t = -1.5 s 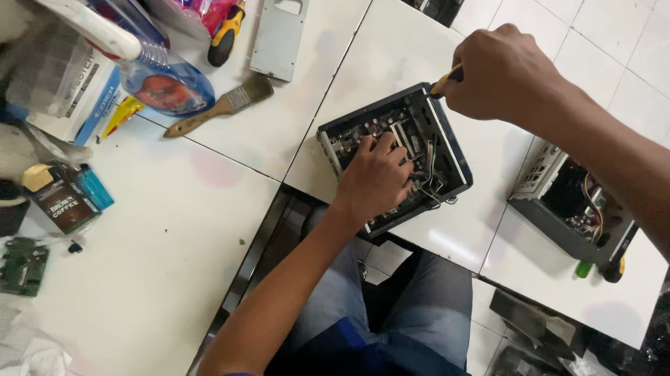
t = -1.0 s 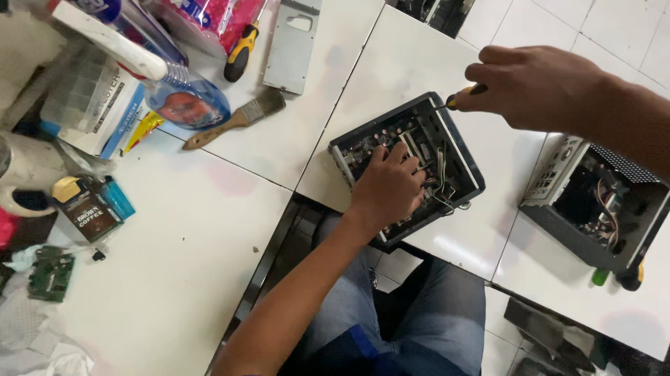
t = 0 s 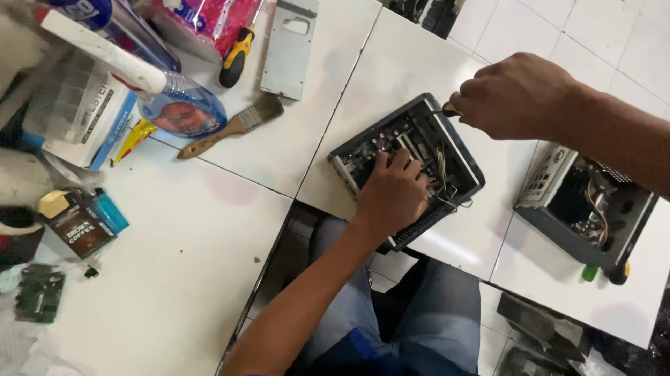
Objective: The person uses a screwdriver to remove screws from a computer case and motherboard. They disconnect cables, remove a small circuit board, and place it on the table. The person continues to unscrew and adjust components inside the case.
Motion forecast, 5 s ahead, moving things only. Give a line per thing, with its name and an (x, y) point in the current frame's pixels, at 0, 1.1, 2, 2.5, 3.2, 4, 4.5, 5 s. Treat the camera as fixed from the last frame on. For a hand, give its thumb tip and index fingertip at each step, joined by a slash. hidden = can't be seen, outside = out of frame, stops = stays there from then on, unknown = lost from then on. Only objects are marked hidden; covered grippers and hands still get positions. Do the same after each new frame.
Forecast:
open black computer case with white cables: (406, 170) (407, 168) (408, 170) (409, 167) (406, 168) (435, 170) (428, 175) (428, 175)
yellow and black screwdriver: (456, 108) (452, 98) (465, 102) (453, 96) (473, 141) (490, 182) stops
yellow and black screwdriver: (624, 270) (624, 270) (624, 270) (624, 270) (624, 270) (624, 270) (624, 270) (660, 267)
left hand: (425, 193)/(411, 187) (426, 195)/(415, 190) (429, 193)/(417, 187) (431, 193)/(419, 184) (432, 195)/(418, 186) (458, 174)/(450, 173) (616, 285)/(644, 281) (594, 261)/(630, 263)
right hand: (465, 111)/(475, 109) (480, 94)/(465, 93) (446, 94)/(467, 117) (442, 100)/(484, 93) (467, 97)/(462, 107) (483, 197)/(492, 179) (638, 292)/(651, 287) (609, 264)/(638, 256)

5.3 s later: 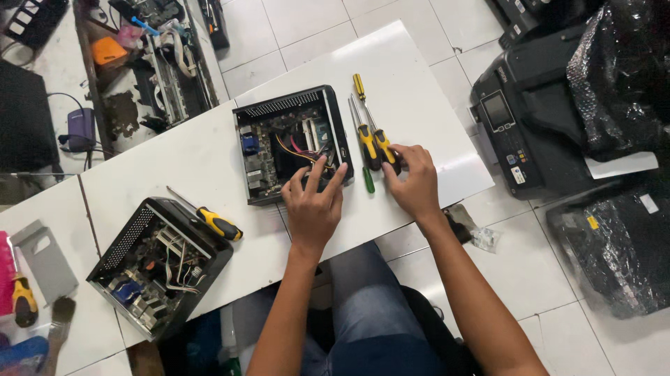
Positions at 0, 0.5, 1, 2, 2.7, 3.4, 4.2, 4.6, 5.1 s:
long thin screwdriver with translucent yellow handle: (362, 98) (362, 98) (364, 84) (395, 61) (390, 53) (217, 80) (97, 214) (102, 212) (116, 193)
yellow and black screwdriver: (383, 145) (366, 138) (366, 138) (366, 138) (374, 123) (393, 129) stops
left hand: (337, 186)/(345, 166) (335, 186)/(343, 167) (331, 185)/(339, 167) (432, 145)/(431, 123) (428, 153)/(422, 150) (316, 202)/(311, 203) (155, 242)/(151, 239) (151, 246)/(150, 242) (156, 242)/(155, 237)
right hand: (382, 165)/(388, 146) (377, 109)/(382, 100) (362, 83)/(364, 90) (389, 51)/(390, 65) (384, 38)/(385, 52) (206, 62)/(212, 66) (89, 200)/(108, 202) (97, 195)/(114, 203) (107, 191)/(135, 164)

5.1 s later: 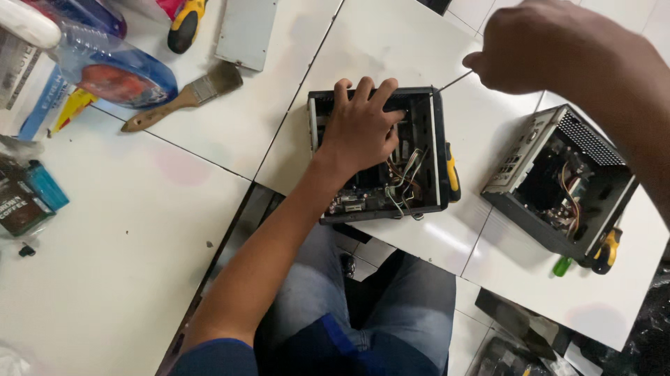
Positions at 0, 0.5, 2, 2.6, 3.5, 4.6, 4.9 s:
yellow and black screwdriver: (451, 169) (451, 169) (451, 169) (451, 169) (508, 135) (479, 97) (475, 98)
long thin screwdriver with translucent yellow handle: (473, 70) (464, 80) (454, 83) (459, 125) (466, 177) stops
left hand: (392, 128)/(393, 121) (446, 93)/(459, 84) (443, 96)/(437, 96) (421, 50)/(434, 48) (398, 114)/(392, 113) (392, 117)/(384, 131) (393, 117)/(386, 132)
right hand: (464, 56)/(510, 65) (474, 77)/(494, 85) (492, 71)/(472, 72) (583, 106)/(580, 97) (508, 152)/(513, 122) (463, 102)/(485, 85) (460, 98)/(482, 88)

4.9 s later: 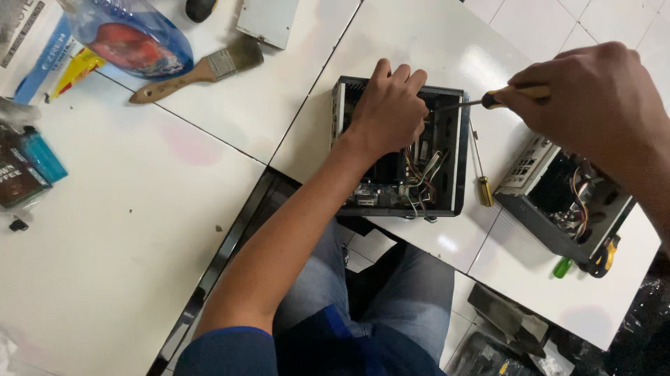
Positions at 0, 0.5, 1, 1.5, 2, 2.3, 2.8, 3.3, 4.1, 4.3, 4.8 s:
open black computer case with white cables: (399, 146) (397, 146) (390, 146) (377, 135) (365, 128) (378, 133) (401, 149) (408, 146) (431, 149) (437, 158) (424, 184)
yellow and black screwdriver: (508, 97) (505, 84) (497, 86) (479, 90) (497, 101) (493, 99) (506, 88) (492, 68) (508, 102) (548, 148) (589, 262)
left hand: (416, 110)/(408, 124) (420, 116)/(407, 120) (412, 114)/(409, 128) (436, 82)/(433, 86) (418, 83)/(427, 80) (422, 82)/(431, 85) (486, 97)/(503, 81) (471, 92)/(483, 70) (469, 113)/(492, 70) (469, 109)/(493, 73) (468, 109)/(481, 100)
right hand: (493, 95)/(515, 87) (491, 92)/(515, 116) (486, 96)/(505, 108) (516, 106)/(516, 97) (521, 117)/(506, 86) (524, 99)/(496, 81) (500, 97)/(512, 97) (506, 72)/(502, 76) (501, 110)/(499, 96) (525, 169)/(544, 138) (577, 284)/(583, 247)

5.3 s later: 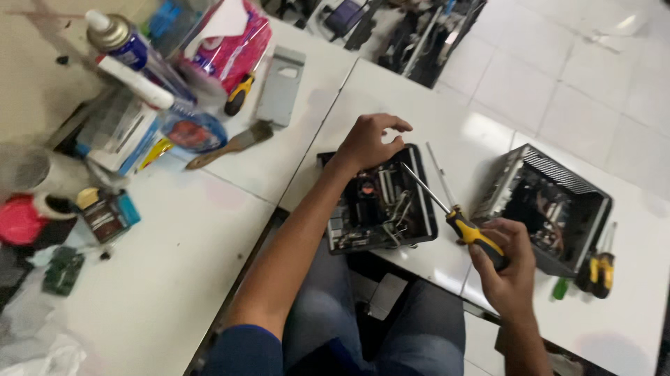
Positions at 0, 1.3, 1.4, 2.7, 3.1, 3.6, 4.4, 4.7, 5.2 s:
yellow and black screwdriver: (464, 228) (372, 141) (371, 139) (342, 153) (345, 147) (348, 139) (345, 136) (348, 141) (345, 142)
left hand: (401, 137)/(412, 130) (353, 135)/(358, 144) (353, 134)/(357, 145) (336, 130)/(338, 144) (342, 126)/(350, 142) (341, 133)/(349, 142) (343, 128)/(340, 147) (343, 128)/(349, 142) (343, 130)/(342, 145)
right hand: (472, 245)/(490, 228) (369, 144)/(378, 129) (367, 145)/(375, 127) (361, 147)/(362, 149) (347, 161)/(358, 172) (350, 139)/(339, 125) (346, 134)/(345, 133) (339, 133)/(358, 127) (334, 162)/(342, 134)

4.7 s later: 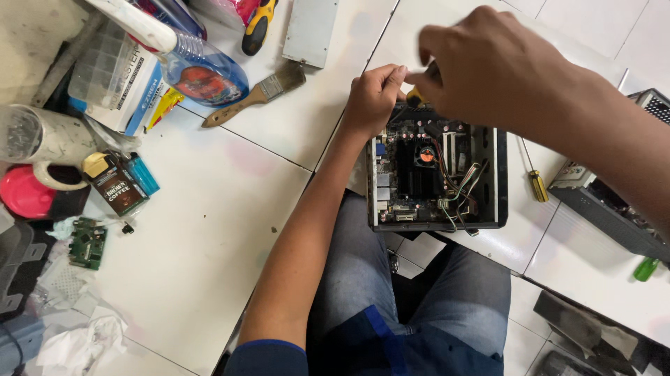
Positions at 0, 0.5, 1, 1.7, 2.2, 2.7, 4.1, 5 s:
open black computer case with white cables: (437, 166) (440, 168) (442, 168) (440, 168) (441, 169) (439, 169) (455, 166) (447, 166)
yellow and black screwdriver: (421, 91) (420, 94) (423, 97) (427, 91) (426, 96) hidden (455, 100) (448, 95)
small black cooling fan with orange label: (426, 157) (426, 157) (426, 157) (426, 157) (426, 157) (426, 157) (450, 140) (359, 90)
left hand: (404, 69)/(407, 88) (402, 71)/(398, 93) (396, 77)/(391, 95) (404, 69)/(409, 86) (388, 89)/(387, 92) (390, 84)/(388, 95) (439, 149)/(443, 125) (389, 116)/(409, 101)
right hand: (411, 80)/(437, 69) (403, 123)/(413, 81) (441, 95)/(422, 97) (426, 89)/(444, 84) (432, 101)/(418, 98) (444, 86)/(419, 98) (459, 107)/(449, 94) (476, 91)/(451, 92)

